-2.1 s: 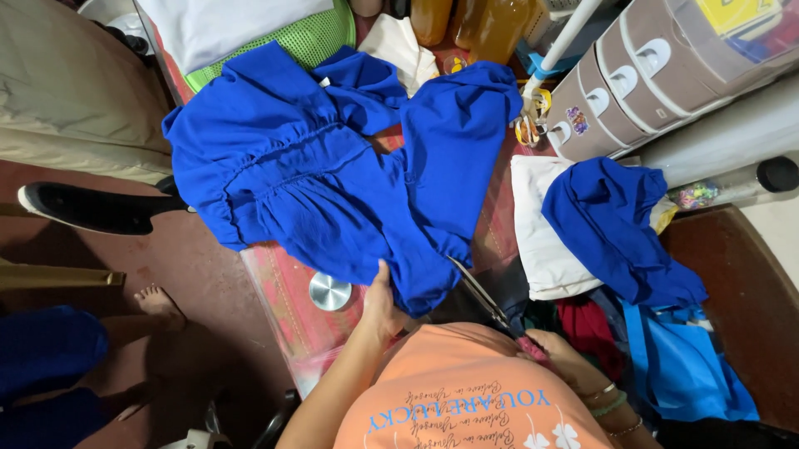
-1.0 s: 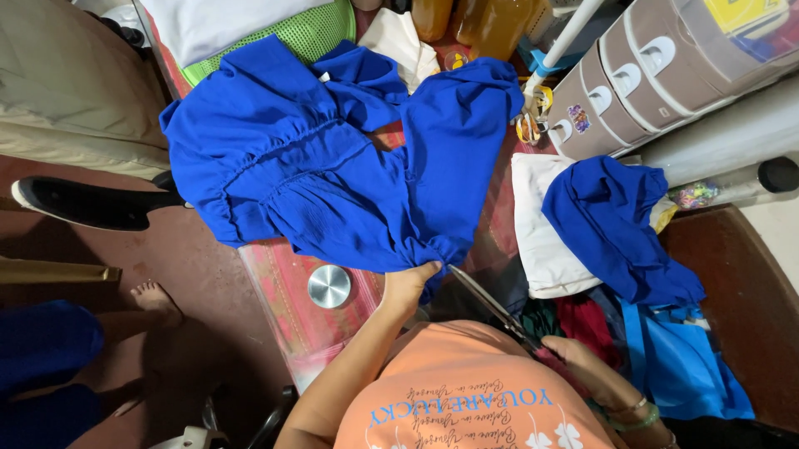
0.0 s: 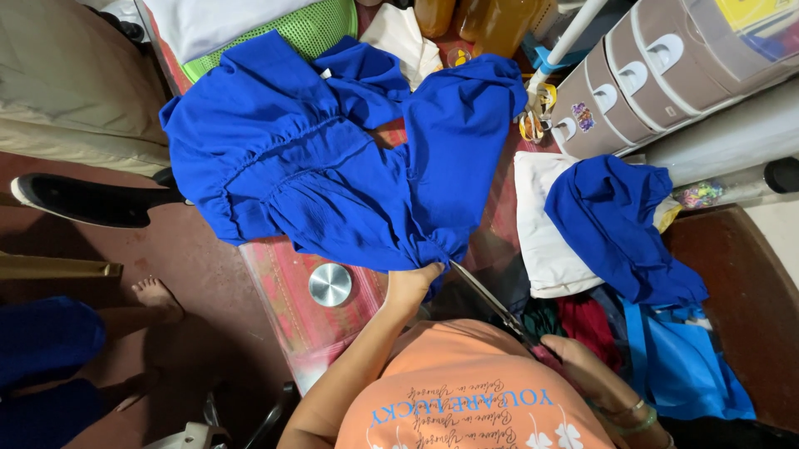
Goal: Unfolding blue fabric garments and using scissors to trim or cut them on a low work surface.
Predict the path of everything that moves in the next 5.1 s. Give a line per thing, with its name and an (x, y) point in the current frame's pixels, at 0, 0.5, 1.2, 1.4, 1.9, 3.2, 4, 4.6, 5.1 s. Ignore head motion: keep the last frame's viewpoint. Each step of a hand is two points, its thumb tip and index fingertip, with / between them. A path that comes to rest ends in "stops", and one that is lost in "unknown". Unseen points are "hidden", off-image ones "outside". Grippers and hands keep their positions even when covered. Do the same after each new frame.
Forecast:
large pink-handled scissors: (512, 323) (502, 318) (499, 315) (502, 318) (499, 315) (495, 312) (494, 313) (494, 311) (490, 308)
left hand: (442, 261)/(426, 236) (449, 269)/(435, 247) (444, 267)/(428, 250) (439, 250)/(422, 232) (434, 245)/(413, 227) (446, 265)/(430, 240) (446, 267)/(430, 248) stops
right hand: (531, 346)/(553, 361) (524, 354)/(548, 356) (517, 345)/(543, 354) (528, 365)/(546, 355) (515, 356)/(542, 355) (510, 349)/(534, 350) (518, 349)/(539, 351) (513, 346)/(533, 348) (501, 341)/(521, 347)

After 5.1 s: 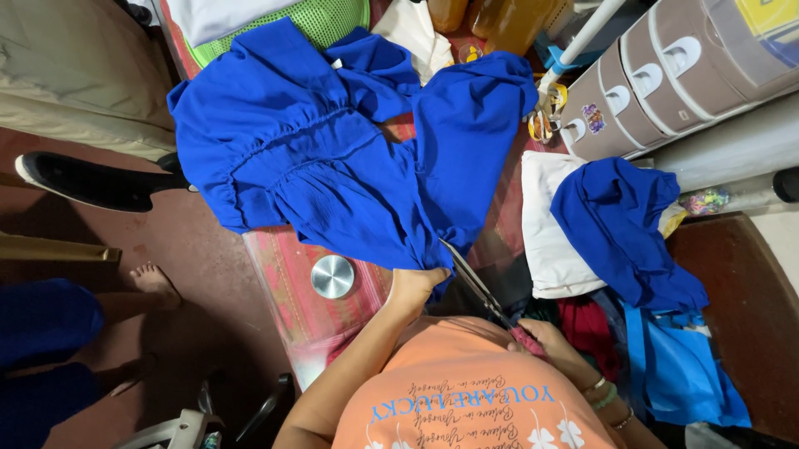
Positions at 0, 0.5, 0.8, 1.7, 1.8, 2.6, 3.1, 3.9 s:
large pink-handled scissors: (493, 307) (493, 308) (491, 305) (487, 301) (486, 300) (479, 286) (478, 284) (476, 278)
left hand: (449, 269)/(435, 247) (449, 270)/(435, 249) (450, 271)/(435, 243) (455, 269)/(438, 252) (455, 269)/(438, 252) (466, 262)/(445, 246) (451, 250)/(426, 234) (464, 250)/(436, 237)
right hand: (504, 340)/(523, 347) (502, 344)/(525, 347) (502, 340)/(523, 346) (495, 335)/(509, 341) (494, 334)/(508, 340) (487, 313)/(505, 330) (487, 314)/(502, 328) (481, 307)/(500, 324)

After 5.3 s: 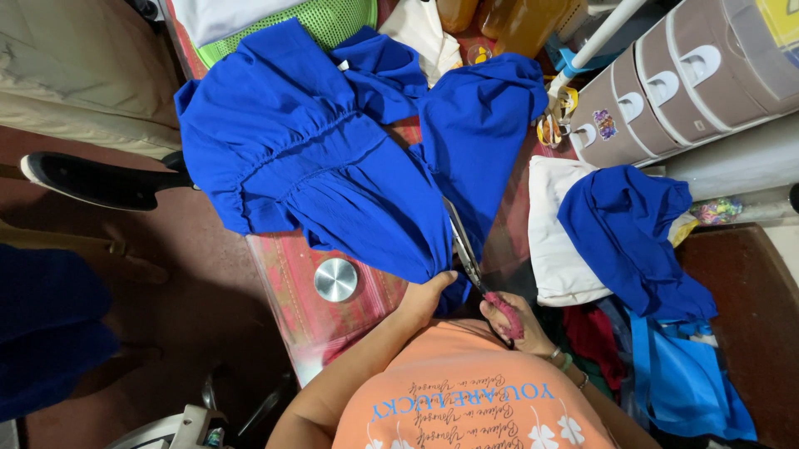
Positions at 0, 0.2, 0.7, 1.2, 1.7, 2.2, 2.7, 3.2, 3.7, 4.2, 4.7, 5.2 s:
left hand: (463, 265)/(442, 243) (444, 250)/(422, 238) (414, 199)/(427, 205) (431, 211)/(421, 211) (440, 215)/(411, 217) (442, 216)/(417, 215) (446, 216)/(415, 212) (450, 216)/(419, 215) (449, 222)/(420, 218) (450, 223)/(421, 219) (416, 188)/(420, 199) (432, 216)/(417, 214)
right hand: (478, 299)/(491, 314) (475, 303)/(491, 317) (469, 314)/(490, 322) (474, 312)/(490, 320) (476, 303)/(492, 309) (480, 303)/(496, 311) (476, 302)/(494, 315) (473, 307)/(493, 320) (472, 297)/(486, 304) (471, 294)/(484, 305) stops

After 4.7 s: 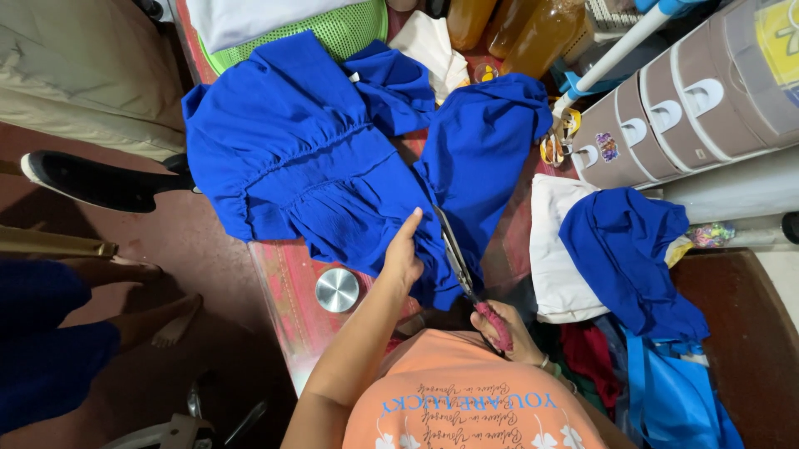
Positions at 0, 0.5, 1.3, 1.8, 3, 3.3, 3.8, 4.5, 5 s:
large pink-handled scissors: (467, 283) (467, 280) (464, 273) (465, 274) (466, 279) (465, 278) (464, 281) (465, 289) (529, 281)
left hand: (424, 201)/(425, 211) (437, 229)/(421, 226) (440, 239)/(419, 235) (443, 244)/(423, 236) (423, 191)/(421, 198) (426, 203)/(405, 206) (427, 213)/(402, 215) (418, 217)/(403, 217) (400, 243)/(395, 237)
right hand: (469, 309)/(483, 322) (469, 308)/(483, 321) (468, 303)/(478, 309) (470, 302)/(482, 313) (469, 311)/(484, 323) (468, 309)/(483, 320) (466, 315)/(483, 326) (477, 320)/(486, 327) (508, 313)/(531, 324)

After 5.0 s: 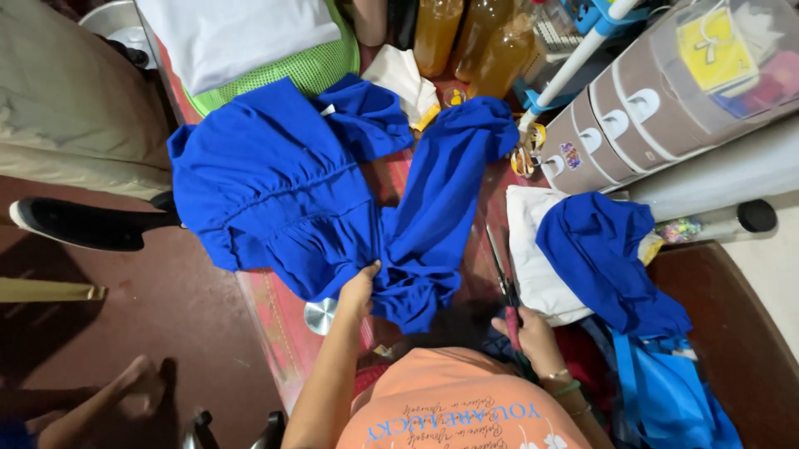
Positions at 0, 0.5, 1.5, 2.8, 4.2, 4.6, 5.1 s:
royal blue gathered dress: (322, 215) (303, 233) (271, 228) (294, 240) (295, 245) stops
large pink-handled scissors: (508, 287) (508, 278) (479, 260) (484, 283) (419, 372) (401, 364) (403, 358)
left hand: (382, 260)/(377, 255) (375, 301)/(350, 289) (320, 317)/(331, 303) (363, 284)/(371, 287) (377, 295)/(380, 290) (380, 300)/(381, 295) (383, 302)/(381, 294)
right hand: (492, 320)/(514, 329) (496, 296)/(509, 312) (409, 274)/(421, 268) (461, 309)/(477, 300) (413, 409)/(425, 414) (395, 398)/(408, 406) (391, 394)/(405, 404)

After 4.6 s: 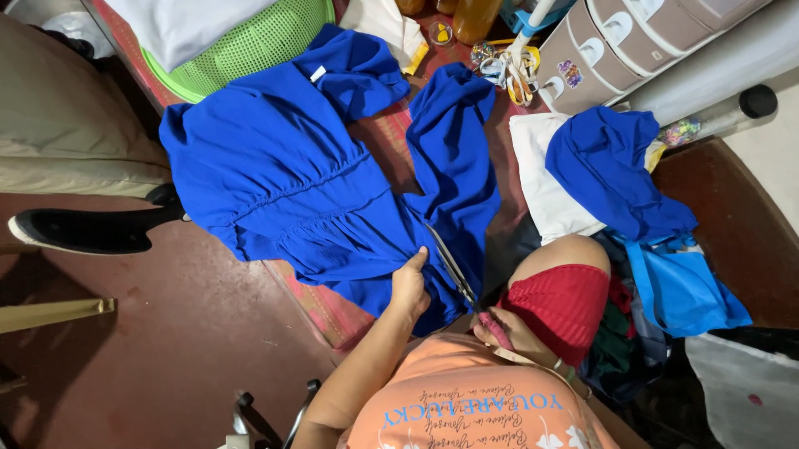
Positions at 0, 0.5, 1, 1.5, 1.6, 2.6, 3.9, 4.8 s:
large pink-handled scissors: (468, 293) (466, 290) (466, 293) (462, 294) (462, 294) (453, 279) stops
left hand: (427, 244)/(423, 240) (430, 244)/(422, 240) (433, 247)/(422, 244) (432, 246)/(408, 246) (433, 247)/(408, 246) (428, 248)/(409, 244) (412, 215)/(396, 214) (415, 220)/(398, 212)
right hand: (470, 324)/(482, 329) (462, 323)/(476, 329) (463, 323)/(477, 331) (460, 326)/(477, 331) (461, 325)/(477, 331) (452, 309)/(464, 316) stops

